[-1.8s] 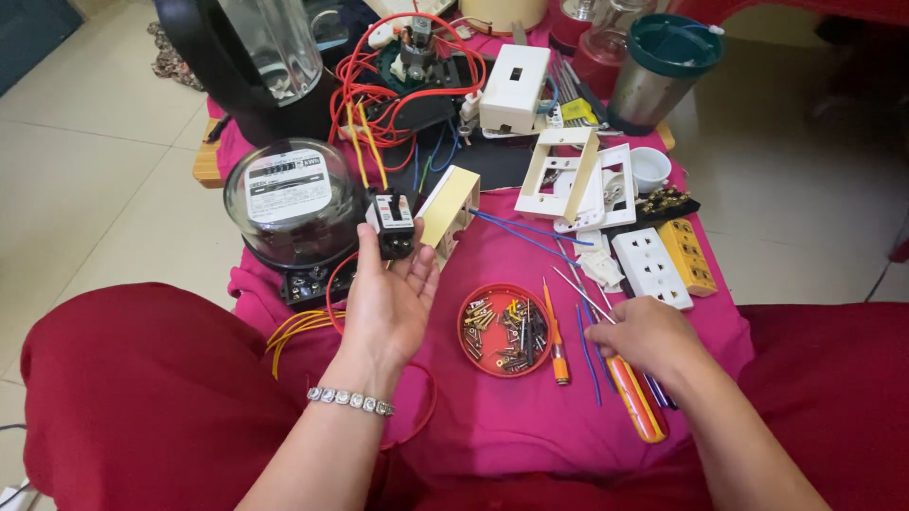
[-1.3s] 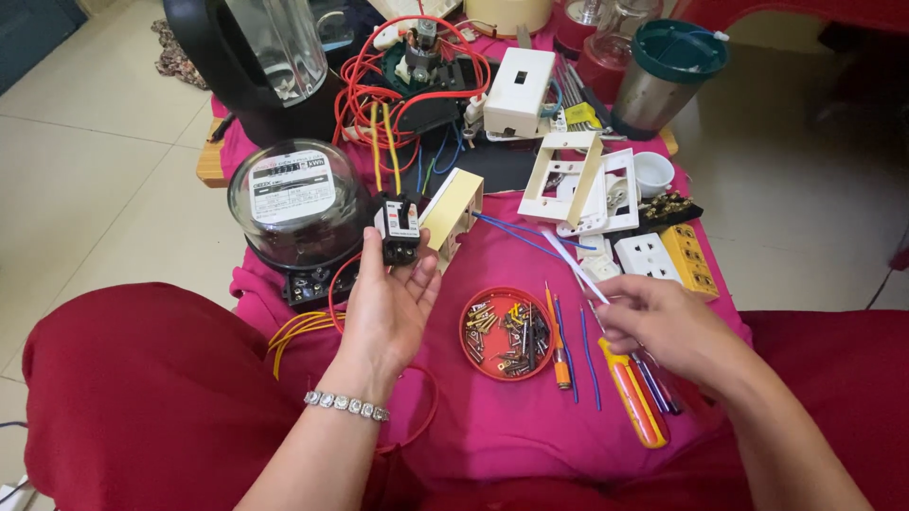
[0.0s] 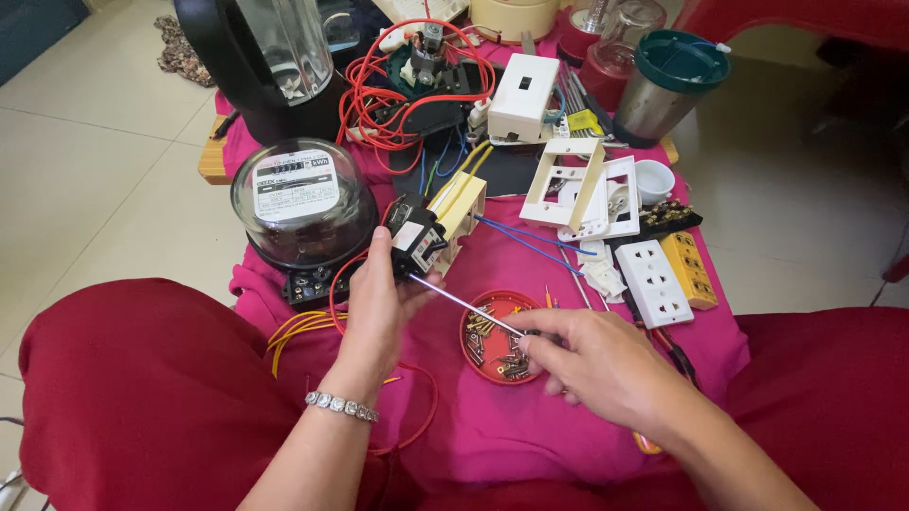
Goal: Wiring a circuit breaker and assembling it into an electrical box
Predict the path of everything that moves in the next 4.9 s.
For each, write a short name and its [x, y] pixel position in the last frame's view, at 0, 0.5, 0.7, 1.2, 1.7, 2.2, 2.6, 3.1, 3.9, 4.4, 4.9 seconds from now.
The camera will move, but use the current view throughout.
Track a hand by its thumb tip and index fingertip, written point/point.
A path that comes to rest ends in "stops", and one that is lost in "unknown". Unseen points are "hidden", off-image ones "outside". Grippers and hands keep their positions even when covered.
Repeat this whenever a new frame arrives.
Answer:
small black circuit breaker: [416, 244] [408, 239] [402, 237] stops
short yellow wire: [457, 173] [453, 175] [443, 167] [442, 164] stops
left hand: [377, 233]/[419, 240] [370, 234]/[408, 234] [363, 234]/[398, 226] [356, 232]/[396, 224] [356, 230]/[393, 220] [356, 230]/[389, 219] [354, 229]/[388, 217] stops
right hand: [532, 348]/[509, 336] [542, 361]/[518, 338] [538, 339]/[515, 327] [536, 329]/[522, 346] [538, 327]/[526, 351] [536, 326]/[525, 351] [536, 327]/[523, 355] [537, 321]/[522, 359] [524, 346]/[519, 354] [525, 347]/[518, 351] [526, 333]/[511, 361]

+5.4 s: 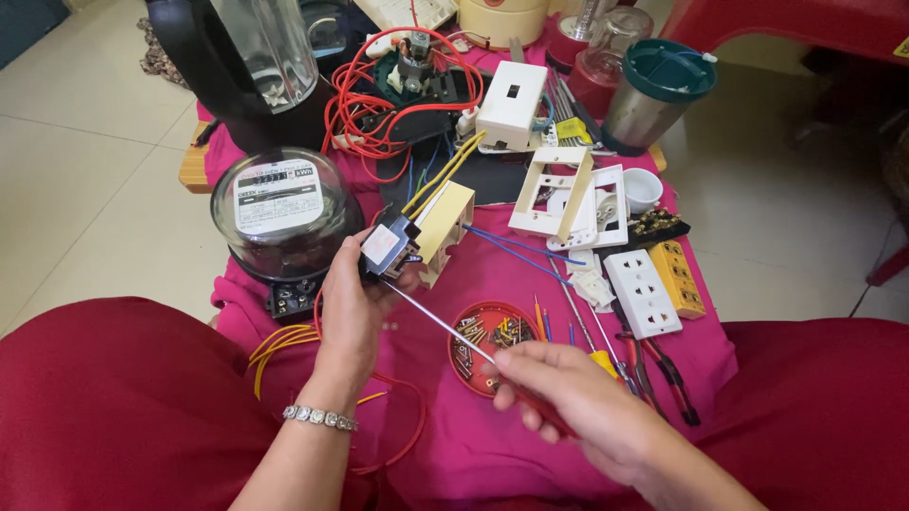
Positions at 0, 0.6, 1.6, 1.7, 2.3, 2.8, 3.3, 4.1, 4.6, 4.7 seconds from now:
small black circuit breaker: [388, 247] [381, 247] [381, 244] [381, 244] [385, 246] [414, 284] [444, 324] [441, 225] [429, 228] [430, 228]
long red-handled screwdriver: [497, 363] [497, 360] [478, 365] [477, 366] [481, 373] [567, 275] [527, 326] [516, 300] [532, 346] [533, 346]
short yellow wire: [440, 173] [432, 169] [434, 173] [436, 176] [425, 166] [481, 257] [499, 331] [442, 326] hidden hidden
left hand: [349, 240]/[386, 226] [344, 241]/[380, 225] [342, 238]/[379, 223] [342, 238]/[379, 224] [345, 245]/[386, 237] [368, 257]/[415, 271] [424, 260]/[439, 311] [435, 269]/[440, 246] [407, 264]/[419, 245] [409, 267]/[419, 240]
right hand: [505, 362]/[491, 377] [505, 366]/[495, 357] [492, 374]/[462, 364] [492, 371]/[457, 367] [492, 377]/[456, 378] [540, 308]/[548, 320] [517, 351]/[518, 342] [504, 307]/[493, 301] [536, 374]/[515, 335] [538, 371]/[519, 335]

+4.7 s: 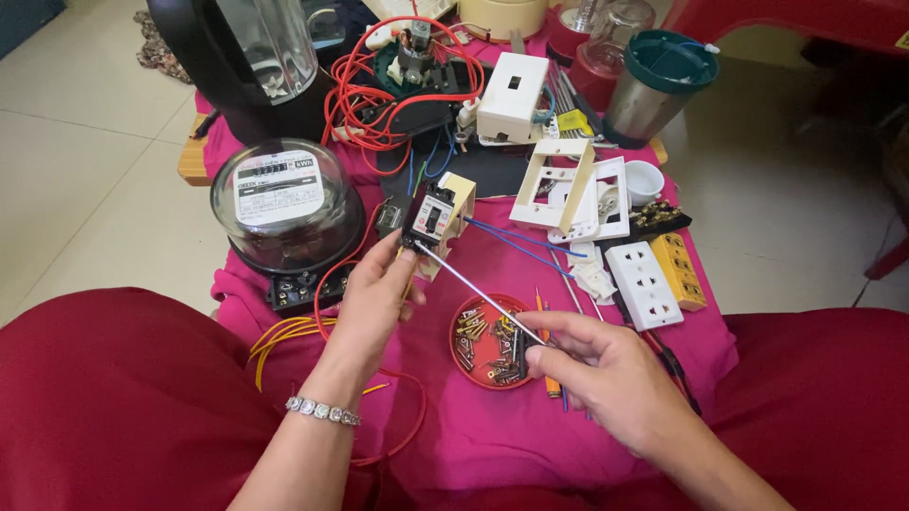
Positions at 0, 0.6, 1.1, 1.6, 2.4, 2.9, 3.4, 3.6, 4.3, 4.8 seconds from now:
small black circuit breaker: [429, 217] [435, 221] [433, 224] [432, 228] [420, 219] [421, 222] [419, 223] [425, 228] [444, 234] [447, 237]
left hand: [408, 257]/[417, 230] [410, 258]/[418, 230] [421, 264]/[410, 226] [421, 264]/[411, 237] [409, 258]/[399, 231] [411, 257]/[399, 231] [411, 260]/[396, 232] [415, 264]/[402, 237] [428, 271]/[418, 237] [430, 272]/[421, 238]
right hand: [537, 359]/[518, 324] [541, 354]/[520, 324] [560, 336]/[521, 342] [545, 338]/[512, 341] [534, 360]/[514, 331] [543, 345]/[526, 311] [541, 348]/[524, 318] [549, 337]/[526, 345] [547, 350]/[546, 369] [538, 346]/[536, 364]

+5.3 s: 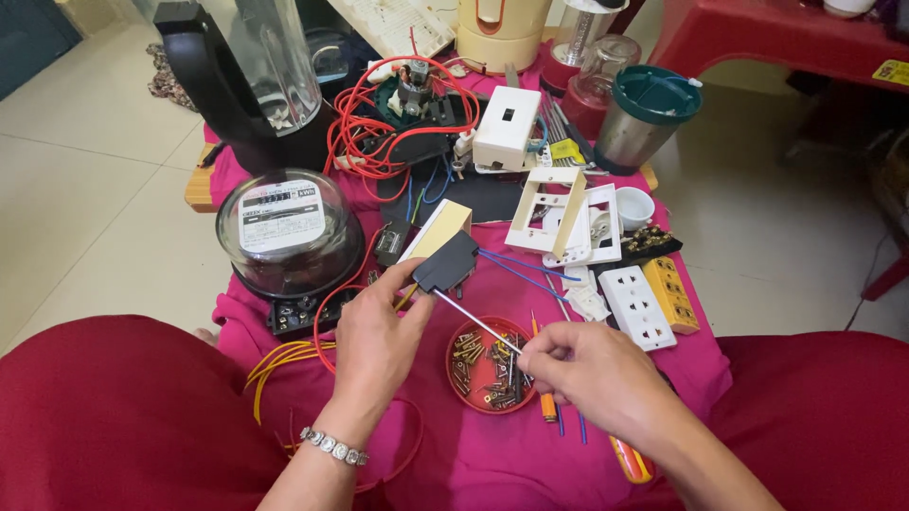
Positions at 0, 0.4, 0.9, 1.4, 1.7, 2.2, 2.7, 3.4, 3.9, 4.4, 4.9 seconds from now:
small black circuit breaker: [446, 264] [453, 269] [430, 237] [410, 245] [417, 242] [365, 231] [380, 241] [412, 261] [422, 266] stops
long red-handled screwdriver: [528, 358] [527, 353] [531, 326] [529, 360] [523, 363] [568, 363] [608, 383] [517, 346] [513, 353] stops
short yellow wire: hidden hidden hidden [468, 360] [477, 353] [538, 334] [554, 411] stops
left hand: [425, 301]/[418, 262] [430, 308]/[428, 267] [431, 274]/[422, 254] [421, 266]/[440, 268] [426, 265]/[444, 267] [376, 259]/[390, 258] [383, 266]/[387, 260] [377, 268]/[406, 283] [383, 268]/[413, 286] [387, 268]/[409, 290] [394, 270]/[417, 286]
right hand: [527, 361]/[526, 377] [527, 353]/[516, 369] [518, 340]/[510, 355] [494, 354]/[482, 362] [488, 350]/[479, 370] [539, 380]/[539, 387] [588, 388]/[595, 384] [524, 352]/[509, 345] [512, 360]/[494, 355] [515, 360]/[497, 356] [517, 360]/[502, 357]

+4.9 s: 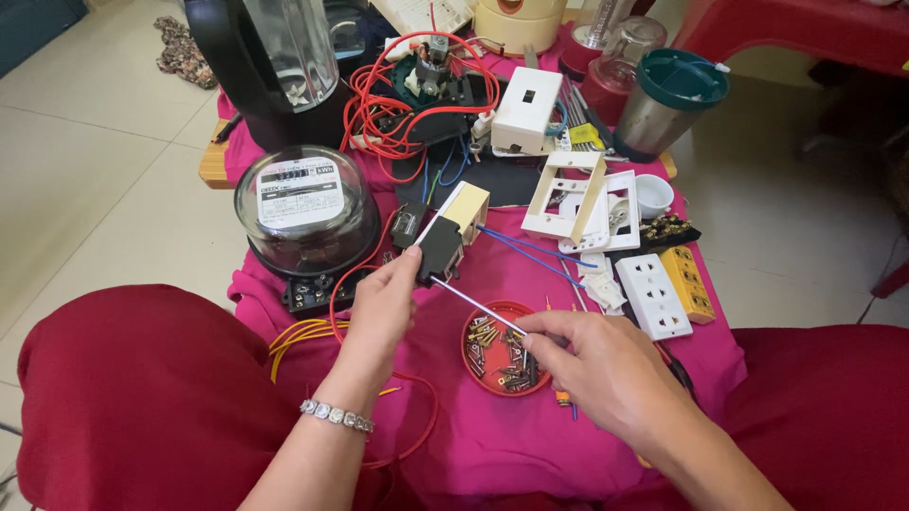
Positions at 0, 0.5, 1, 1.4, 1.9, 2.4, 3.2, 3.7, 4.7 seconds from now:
long red-handled screwdriver: [534, 341] [540, 345] [532, 341] [544, 360] [542, 343] [549, 327] [553, 335] [554, 341] [557, 333]
left hand: [410, 251]/[432, 268] [427, 261]/[426, 251] [405, 249]/[415, 284] [409, 250]/[429, 275] [413, 252]/[431, 256] [397, 245]/[417, 241] [399, 246]/[411, 237] [401, 244]/[415, 239] [406, 246]/[420, 237]
right hand: [534, 343]/[518, 340] [537, 348]/[520, 344] [530, 345]/[513, 340] [541, 376]/[521, 350] [554, 352]/[537, 348] [564, 341]/[547, 324] [566, 354]/[570, 353] [571, 339]/[569, 368] [574, 335]/[572, 342]

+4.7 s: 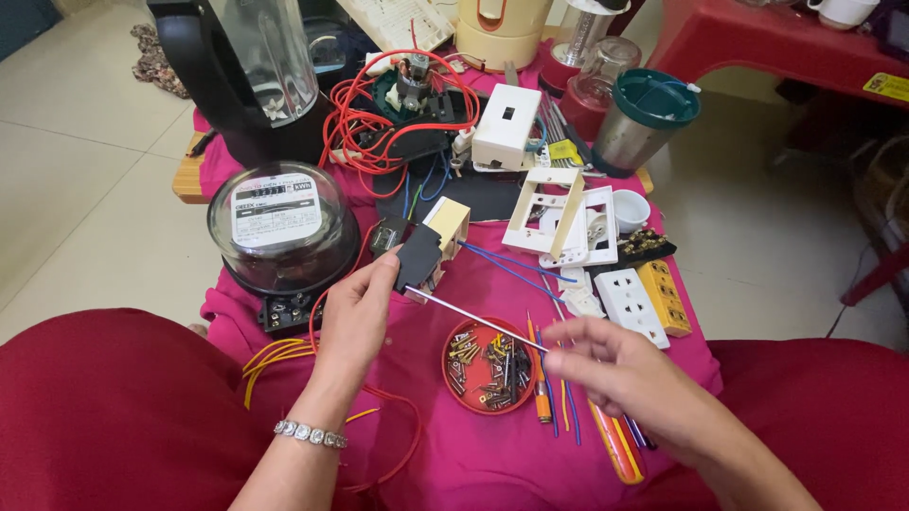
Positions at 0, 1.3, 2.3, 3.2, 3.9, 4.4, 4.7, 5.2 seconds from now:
small black circuit breaker: [418, 258] [413, 253] [418, 258] [419, 255] [398, 249] [409, 250] [413, 253] [417, 261]
long red-handled screwdriver: [540, 348] [531, 364] [535, 363] [522, 369] [518, 356] [521, 360] [515, 377] [512, 380]
left hand: [389, 261]/[404, 252] [407, 273]/[403, 246] [410, 277]/[410, 250] [387, 258]/[410, 261] [359, 252]/[392, 272] [372, 252]/[388, 287] [375, 253]/[389, 290] [386, 257]/[396, 292]
right hand: [557, 350]/[555, 357] [555, 356]/[541, 384] [552, 359]/[528, 372] [537, 376]/[505, 361] [525, 371]/[501, 351] [531, 364]/[515, 374] [533, 373]/[495, 375] [518, 388]/[490, 379]

